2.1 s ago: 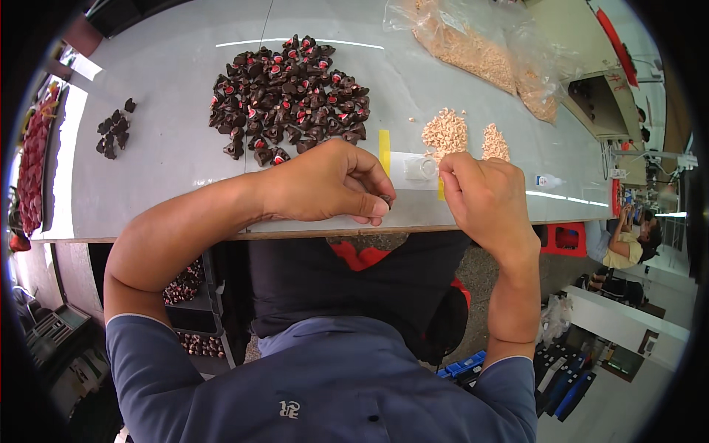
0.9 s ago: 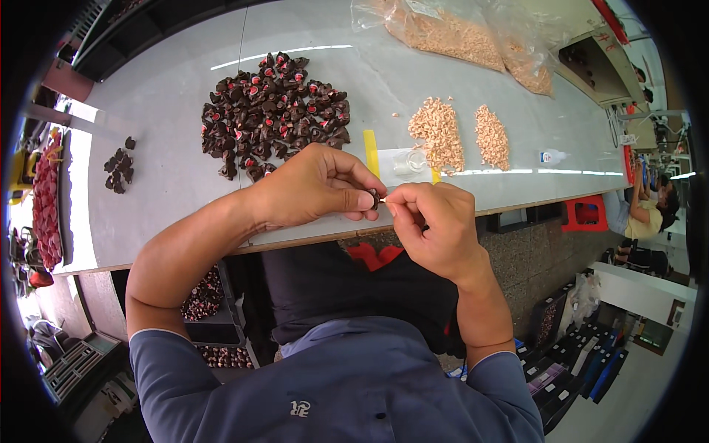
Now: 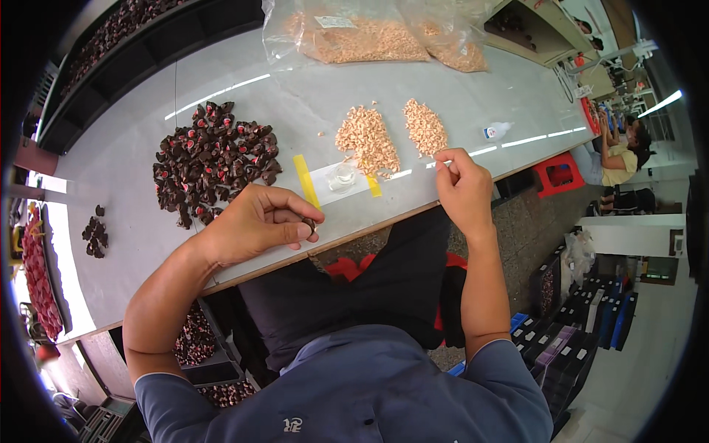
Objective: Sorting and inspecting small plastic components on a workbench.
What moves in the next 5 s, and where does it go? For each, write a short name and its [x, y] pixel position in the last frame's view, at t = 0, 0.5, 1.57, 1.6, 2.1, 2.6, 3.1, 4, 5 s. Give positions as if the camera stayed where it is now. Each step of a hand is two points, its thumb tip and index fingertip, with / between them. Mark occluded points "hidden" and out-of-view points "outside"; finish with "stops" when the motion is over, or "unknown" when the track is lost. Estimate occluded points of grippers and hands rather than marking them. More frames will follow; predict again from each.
small dark brown plastic part: [309, 226] [311, 225] hidden hidden hidden [323, 222] [324, 221] [322, 220] [123, 186]
tiny beige plastic piece: hidden [433, 164] [324, 229] [325, 229] [327, 224] hidden hidden [326, 216] hidden
left hand: [309, 230]/[319, 219] [311, 231]/[322, 218] [321, 232]/[321, 228] [321, 232]/[322, 228] [321, 228]/[322, 224] [322, 227]/[332, 217] [320, 219]/[331, 213] [316, 220]/[326, 213] [130, 191]/[119, 167]
right hand: [442, 162]/[443, 159] [424, 157]/[429, 160] [332, 229]/[336, 226] [332, 230]/[336, 226] [338, 221]/[337, 219] [375, 173]/[376, 172] [370, 171]/[374, 168] [334, 208]/[340, 189] [428, 156]/[431, 150]

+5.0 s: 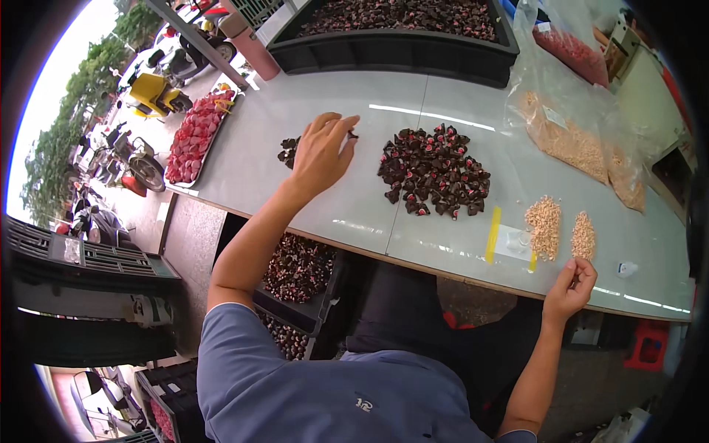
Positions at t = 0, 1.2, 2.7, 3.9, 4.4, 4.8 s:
left hand: [354, 141]/[359, 119] [401, 199]/[393, 185] [483, 284]/[493, 282] [491, 276]/[495, 273] [490, 278]/[494, 273] [487, 283]/[491, 278]

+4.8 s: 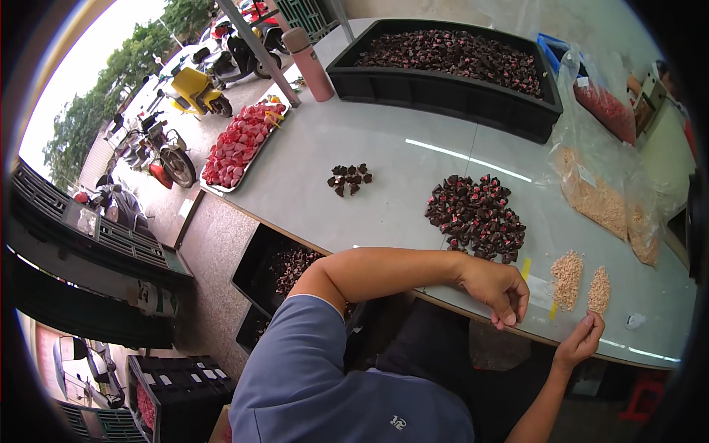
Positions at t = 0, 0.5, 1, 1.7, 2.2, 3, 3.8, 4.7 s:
small dark brown plastic part: hidden [503, 312] [507, 317] hidden hidden hidden [524, 312] [523, 307]
left hand: [512, 326]/[515, 322] [499, 318]/[507, 317] [504, 324]/[510, 318] [518, 324]/[518, 323] [525, 324]/[521, 325] [519, 321]/[514, 323] [523, 313]/[525, 312] [524, 303]/[526, 304]
right hand: [590, 320]/[590, 312] [570, 324]/[574, 323] [565, 311]/[567, 309] [530, 320]/[535, 324] [527, 326]/[531, 325] [525, 324]/[529, 323] [560, 295]/[562, 294] [530, 313]/[534, 311]

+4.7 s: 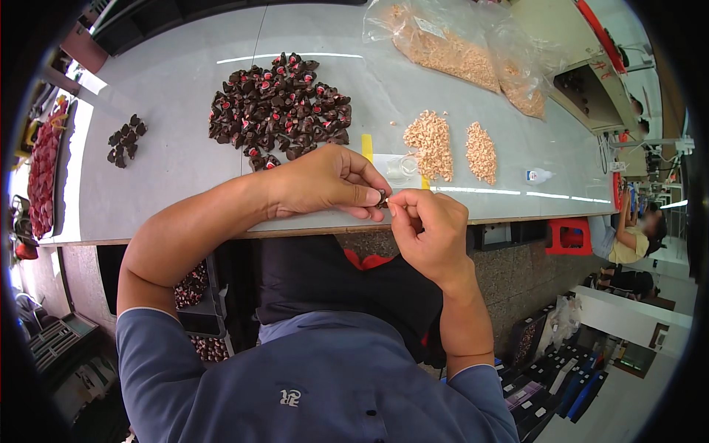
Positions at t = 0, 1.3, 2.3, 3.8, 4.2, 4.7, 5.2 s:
small dark brown plastic part: [382, 199] [375, 207] hidden [386, 203] [383, 205] [374, 213] [374, 159]
tiny beige plastic piece: hidden hidden [385, 212] [394, 199] [387, 199] [379, 210] hidden
left hand: [380, 196]/[385, 193] [372, 208]/[381, 204] [385, 216]/[378, 219] [382, 200]/[389, 199] [380, 200]/[387, 198] [374, 210]/[379, 210] [365, 152]/[378, 131]
right hand: [395, 205]/[399, 202] [475, 180]/[479, 183] [390, 214]/[393, 212] [408, 198]/[409, 197] [399, 199]/[403, 200] [407, 191]/[421, 179] [458, 184]/[466, 177]

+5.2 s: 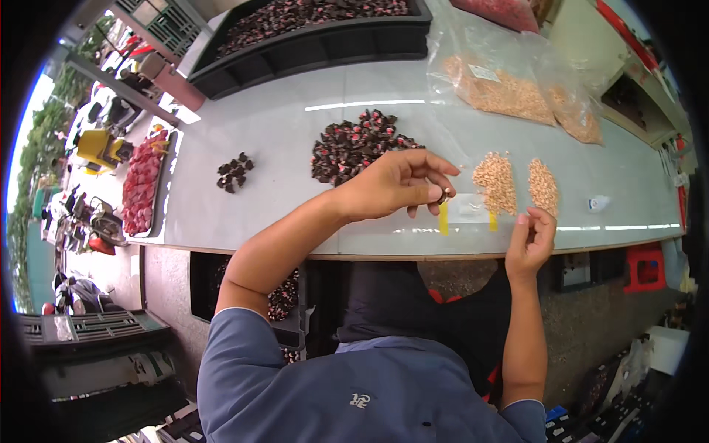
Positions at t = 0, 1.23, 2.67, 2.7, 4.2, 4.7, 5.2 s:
small dark brown plastic part: hidden [312, 191] hidden hidden hidden hidden [451, 230]
tiny beige plastic piece: hidden hidden [483, 235] [477, 239] [451, 242] [452, 238] [454, 234]
left hand: [434, 189]/[446, 171] [311, 197]/[313, 185] [444, 242]/[446, 241] [445, 242]/[446, 242] [447, 246]/[446, 244] [446, 244]/[451, 240] [446, 235]/[455, 231]
right hand: [521, 216]/[528, 209] [519, 214]/[520, 211] [483, 239]/[492, 243] [479, 242]/[488, 245] [459, 244]/[458, 241] [493, 212]/[492, 212] [492, 204]/[493, 204]

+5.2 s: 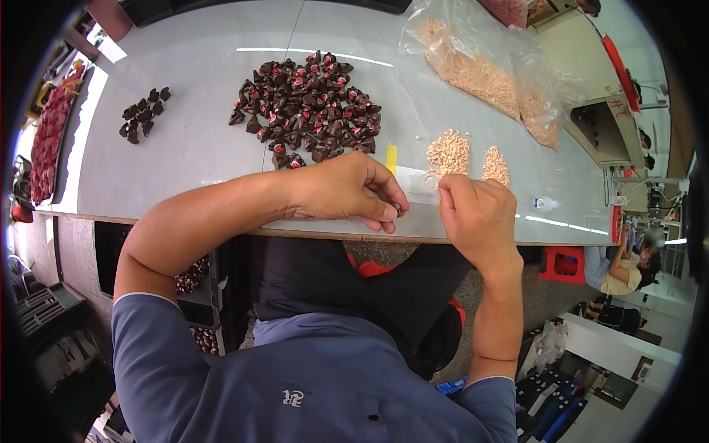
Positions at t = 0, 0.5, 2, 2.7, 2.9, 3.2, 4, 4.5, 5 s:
small dark brown plastic part: [397, 209] [394, 208] [383, 212] [382, 213] [384, 212] [384, 213] hidden hidden [398, 217]
tiny beige plastic piece: hidden hidden hidden [483, 207] [484, 206] [482, 209] [398, 221] [402, 219] [412, 212]
left hand: [392, 216]/[400, 211] [393, 210]/[400, 205] [379, 220]/[391, 211] [380, 220]/[390, 212] [383, 220]/[392, 212] [382, 220]/[393, 213] [396, 227]/[393, 223] [400, 226]/[394, 223] [395, 224]/[402, 217]
right hand: [447, 189]/[450, 189] [417, 215]/[420, 214] [494, 204]/[496, 193] [485, 211]/[490, 210] [486, 209]/[490, 209] [487, 212]/[488, 213] [404, 223]/[408, 222] [409, 222]/[413, 221] [448, 189]/[451, 189]

